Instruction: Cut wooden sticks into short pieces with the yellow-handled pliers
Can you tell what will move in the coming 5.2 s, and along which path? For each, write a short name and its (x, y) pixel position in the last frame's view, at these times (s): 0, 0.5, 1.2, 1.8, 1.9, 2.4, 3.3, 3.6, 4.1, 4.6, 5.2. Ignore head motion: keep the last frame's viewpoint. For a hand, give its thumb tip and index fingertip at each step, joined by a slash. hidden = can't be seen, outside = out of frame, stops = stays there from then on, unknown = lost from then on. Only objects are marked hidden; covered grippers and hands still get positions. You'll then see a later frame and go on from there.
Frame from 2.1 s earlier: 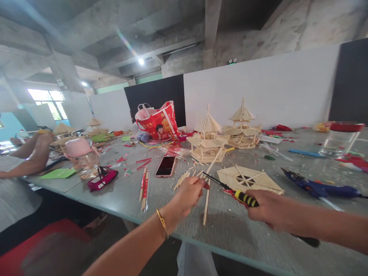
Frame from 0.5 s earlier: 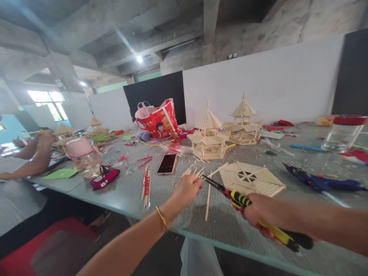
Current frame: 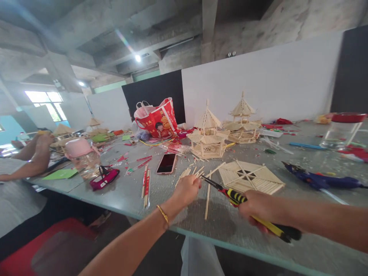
yellow-handled pliers: (239, 199) (255, 209) (254, 216) stops
wooden stick: (211, 172) (199, 161) (212, 180) (216, 173) (216, 173) (219, 168) (220, 166) (204, 165) (204, 167) (206, 167) (208, 168)
left hand: (199, 180)/(199, 189) (192, 172)/(189, 182) (215, 177)/(210, 188) (196, 169)/(194, 176) (200, 166)/(196, 173) (222, 167)/(217, 178) (227, 174)/(220, 178) (211, 169)/(206, 171) (213, 173)/(208, 174) stops
right hand: (247, 219)/(252, 221) (248, 221)/(249, 210) (229, 175)/(222, 177) (230, 170)/(222, 171) (228, 171)/(226, 173) (234, 166)/(233, 169) (234, 166)/(228, 162) (231, 167)/(228, 168) (230, 169)/(227, 172) stops

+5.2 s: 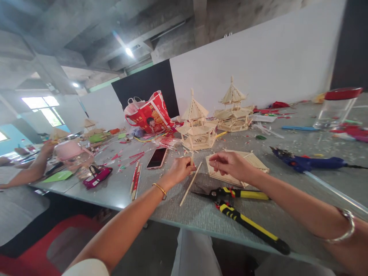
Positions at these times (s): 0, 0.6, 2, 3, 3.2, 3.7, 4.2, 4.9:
yellow-handled pliers: (231, 205) (231, 205) (233, 209) (233, 189) (231, 188) (219, 182) (223, 188) (223, 180)
wooden stick: (192, 161) (194, 163) (172, 168) (188, 178) (187, 177) (181, 169) (179, 175) (179, 169)
left hand: (196, 167)/(193, 169) (205, 163)/(199, 165) (179, 172)/(174, 176) (191, 184)/(180, 187) (190, 184)/(180, 188) (182, 176)/(180, 185) (184, 181)/(181, 186) (175, 173)/(180, 181)
right hand: (209, 163)/(210, 165) (204, 171)/(210, 180) (241, 218)/(236, 210) (235, 197)/(225, 189) (234, 196)/(225, 194) (223, 192)/(220, 192) (225, 197)/(220, 197) (225, 197)/(223, 191)

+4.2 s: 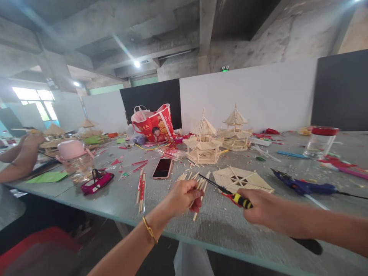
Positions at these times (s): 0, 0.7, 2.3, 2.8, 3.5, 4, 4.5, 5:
yellow-handled pliers: (243, 202) (241, 194) (253, 206) (249, 197) (244, 186) (253, 173) (258, 171) (257, 173)
wooden stick: (200, 185) (197, 179) (201, 182) (203, 179) (190, 176) (201, 172) stops
left hand: (206, 192)/(201, 197) (193, 183)/(196, 192) (206, 187)/(201, 193) (205, 183)/(203, 191) (196, 176)/(193, 180) (207, 174)/(204, 174) (207, 179)/(205, 181) (205, 179)/(202, 179)
right hand: (247, 210)/(240, 211) (246, 211)/(242, 205) (253, 219)/(248, 215) unknown

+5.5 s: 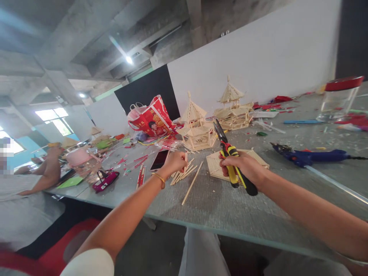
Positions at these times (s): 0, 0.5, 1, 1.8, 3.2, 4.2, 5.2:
yellow-handled pliers: (232, 156) (233, 154) (232, 155) (233, 154) (238, 149) (232, 155) (219, 181)
wooden stick: (192, 183) (192, 183) (195, 184) (219, 167) (192, 153) (191, 151) (188, 152)
left hand: (187, 166)/(187, 166) (187, 169)/(185, 171) (190, 191)/(188, 192) (222, 185)/(216, 187) (198, 169)/(198, 170) (204, 164)/(201, 163) (184, 183)/(184, 182)
right hand: (222, 165)/(221, 160) (224, 163)/(223, 157) (221, 165)/(221, 160) (217, 163)/(221, 163) (224, 155)/(225, 153) (217, 163)/(220, 159) (218, 185)/(215, 181)

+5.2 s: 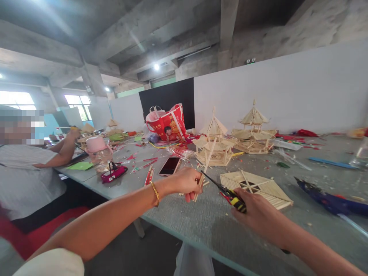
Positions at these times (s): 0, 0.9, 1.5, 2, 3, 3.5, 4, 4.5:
yellow-handled pliers: (237, 202) (239, 202) (237, 200) (252, 217) (295, 206) (266, 161) (269, 165) (269, 165)
left hand: (199, 193)/(200, 193) (197, 191)/(200, 193) (199, 183)/(194, 187) (186, 188)/(181, 192) (211, 181)/(205, 181) (197, 156)/(195, 162) (200, 166)/(199, 168) (206, 169)/(206, 166)
right hand: (235, 206)/(231, 201) (238, 208)/(232, 205) (237, 208)/(229, 205) (244, 236)/(243, 232) (274, 203)/(280, 200) (257, 157)/(259, 155) (249, 147)/(258, 151) (221, 196)/(223, 203)

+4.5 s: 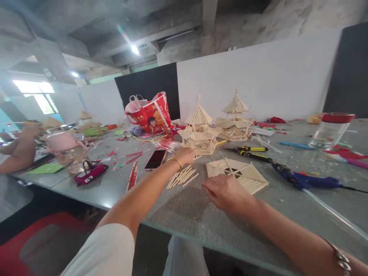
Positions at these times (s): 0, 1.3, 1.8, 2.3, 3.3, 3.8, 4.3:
wooden stick: (197, 157) (138, 164) (143, 164) stops
sticks in red wrappers: (133, 176) (133, 176) (129, 170) (131, 170) (137, 158) stops
left hand: (192, 162)/(193, 158) (136, 167)/(134, 168) (138, 170)/(134, 172) (140, 174)/(135, 172) (181, 167)/(180, 170) (178, 157)/(179, 158) (184, 163)/(185, 164)
right hand: (208, 188)/(210, 194) (210, 196)/(212, 205) (210, 194)/(210, 202) (210, 195)/(213, 203) (204, 218)/(200, 224) (199, 219)/(209, 225) unknown

